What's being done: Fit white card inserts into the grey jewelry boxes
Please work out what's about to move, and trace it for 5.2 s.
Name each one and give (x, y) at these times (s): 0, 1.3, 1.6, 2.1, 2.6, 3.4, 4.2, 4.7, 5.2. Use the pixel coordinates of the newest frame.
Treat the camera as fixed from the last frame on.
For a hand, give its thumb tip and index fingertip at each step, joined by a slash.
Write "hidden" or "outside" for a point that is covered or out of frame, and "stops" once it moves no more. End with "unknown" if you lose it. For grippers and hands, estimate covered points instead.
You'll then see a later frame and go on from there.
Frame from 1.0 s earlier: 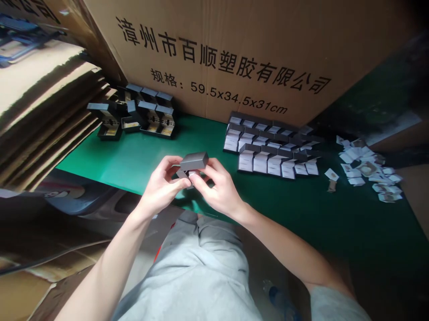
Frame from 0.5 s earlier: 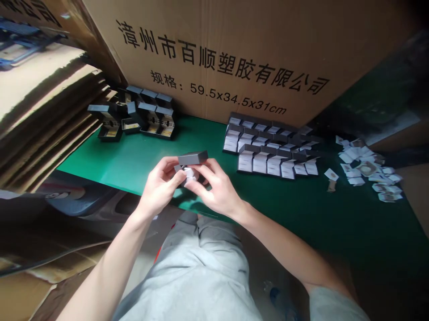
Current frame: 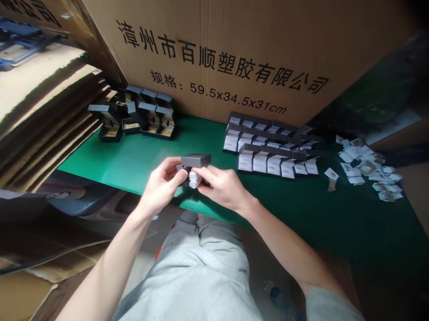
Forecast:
left hand: (190, 169)/(186, 164) (191, 178)/(191, 163) (193, 191)/(191, 156) (189, 177)/(188, 158) (188, 175)/(187, 159) (187, 173)/(185, 156) (181, 165)/(184, 154) (183, 165)/(185, 154) (187, 170)/(186, 156)
right hand: (199, 182)/(189, 172) (189, 194)/(187, 176) (190, 191)/(187, 174) (190, 189)/(185, 171) (190, 188)/(186, 170) (189, 184)/(188, 175) (193, 183)/(189, 174) (196, 180)/(190, 174) (196, 180)/(191, 175)

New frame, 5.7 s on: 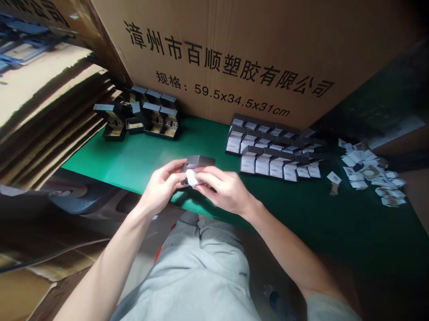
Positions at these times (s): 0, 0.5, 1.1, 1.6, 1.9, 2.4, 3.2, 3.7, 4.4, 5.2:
grey hinged jewelry box: (197, 169) (199, 171) (199, 169) (199, 170) (197, 172) (198, 171) (196, 169) (193, 170) (194, 167) (188, 161)
white card insert: (192, 177) (192, 180) (191, 179) (191, 179) (191, 179) (193, 177) (192, 175) (190, 174) (191, 171) (187, 167)
left hand: (189, 174)/(189, 163) (190, 172)/(190, 164) (189, 179)/(189, 165) (192, 181)/(188, 167) (190, 181)/(186, 168) (189, 188)/(187, 167) (190, 183)/(189, 163) (184, 183)/(189, 163) (192, 182)/(188, 160) (187, 174)/(183, 157)
right hand: (196, 186)/(192, 182) (195, 185)/(191, 182) (194, 188)/(191, 180) (195, 186)/(189, 180) (191, 189)/(189, 183) (191, 191)/(198, 187) (197, 184)/(193, 182) (195, 185)/(190, 186) (195, 185)/(188, 185) (214, 174)/(203, 175)

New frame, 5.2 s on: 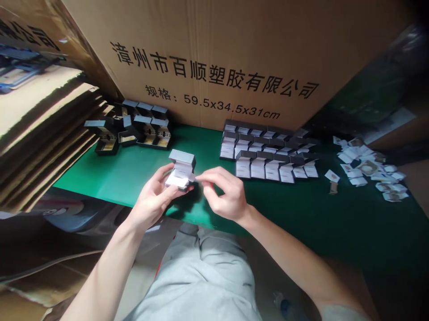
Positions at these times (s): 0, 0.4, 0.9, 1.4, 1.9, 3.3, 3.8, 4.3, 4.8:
grey hinged jewelry box: (181, 170) (182, 172) (185, 174) (186, 173) (194, 190) (196, 183) (195, 183) (195, 187) (197, 192)
white card insert: (180, 177) (180, 177) (181, 178) (182, 176) (190, 190) (199, 179) (198, 179) (197, 182) (195, 190)
left hand: (179, 184)/(177, 166) (174, 180)/(182, 169) (173, 177)/(183, 172) (176, 175)/(185, 173) (183, 180)/(194, 188) (191, 188)/(190, 169) (191, 187)/(189, 170) (192, 187)/(193, 173) (190, 185)/(193, 194)
right hand: (207, 182)/(195, 184) (197, 188)/(190, 190) (196, 188)/(189, 188) (196, 188)/(188, 185) (191, 200)/(187, 184) (192, 192)/(196, 176) (195, 188)/(197, 179) (193, 188)/(197, 183) (197, 184)/(196, 184)

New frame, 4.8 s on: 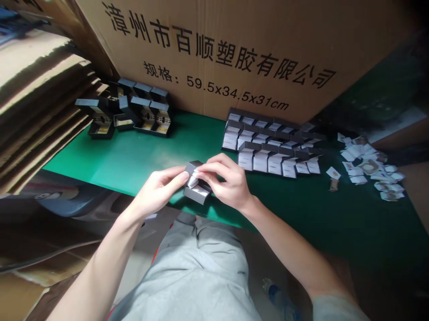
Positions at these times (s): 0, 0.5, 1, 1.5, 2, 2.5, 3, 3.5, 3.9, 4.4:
grey hinged jewelry box: (196, 182) (197, 181) (198, 180) (199, 182) (193, 186) (188, 189) (192, 186) (192, 184) (192, 185) (183, 167)
white card insert: (194, 180) (196, 179) (197, 178) (196, 182) (193, 184) (189, 189) (192, 182) (193, 182) (192, 182) (182, 163)
left hand: (190, 175)/(192, 184) (193, 174)/(193, 165) (194, 175)/(192, 164) (194, 179)/(197, 181) (184, 174)/(192, 170) (187, 173)/(180, 186) (193, 182)/(192, 159) (192, 179)/(193, 159) (191, 177)/(191, 162) (175, 161)/(171, 150)
right hand: (198, 174)/(197, 174) (201, 171)/(202, 176) (199, 169)/(201, 170) (194, 172)/(200, 168) (195, 170)/(196, 165) (194, 174)/(194, 173) (196, 170)/(191, 165) (196, 172)/(190, 164) (196, 173)/(187, 163) (202, 163)/(197, 154)

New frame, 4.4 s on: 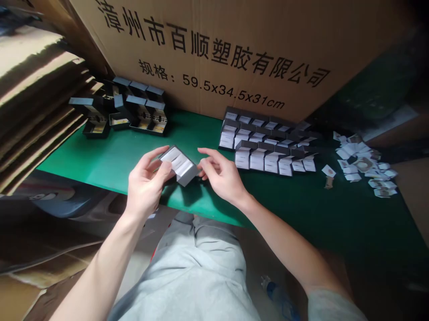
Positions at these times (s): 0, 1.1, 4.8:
grey hinged jewelry box: (180, 166) (201, 164) (227, 148)
white card insert: (178, 162) (198, 168) (223, 152)
left hand: (172, 160)/(168, 149) (193, 180)/(189, 170) (230, 320)/(248, 302)
right hand: (199, 162)/(194, 153) (205, 158)/(202, 147) (227, 141)/(224, 128)

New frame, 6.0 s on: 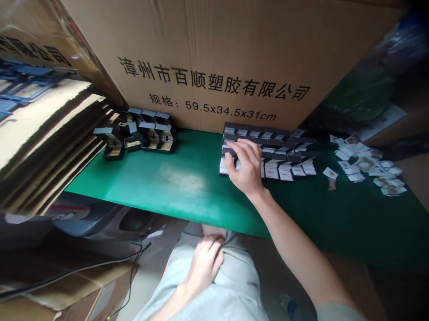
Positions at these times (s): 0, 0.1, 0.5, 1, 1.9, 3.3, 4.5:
grey hinged jewelry box: (111, 144) (111, 144) (111, 144) (111, 144) (201, 185) (190, 171) (191, 172)
left hand: (222, 255)/(230, 247) (222, 267)/(228, 266) (209, 261)/(218, 257) (123, 166)/(109, 154) (207, 198)/(207, 198) (188, 178)/(181, 156) (191, 178)/(179, 156)
right hand: (229, 153)/(225, 145) (228, 154)/(224, 146) (230, 156)/(225, 146) (227, 161)/(218, 152) (211, 172)/(205, 164) (376, 165)/(368, 167) (345, 168)/(343, 165)

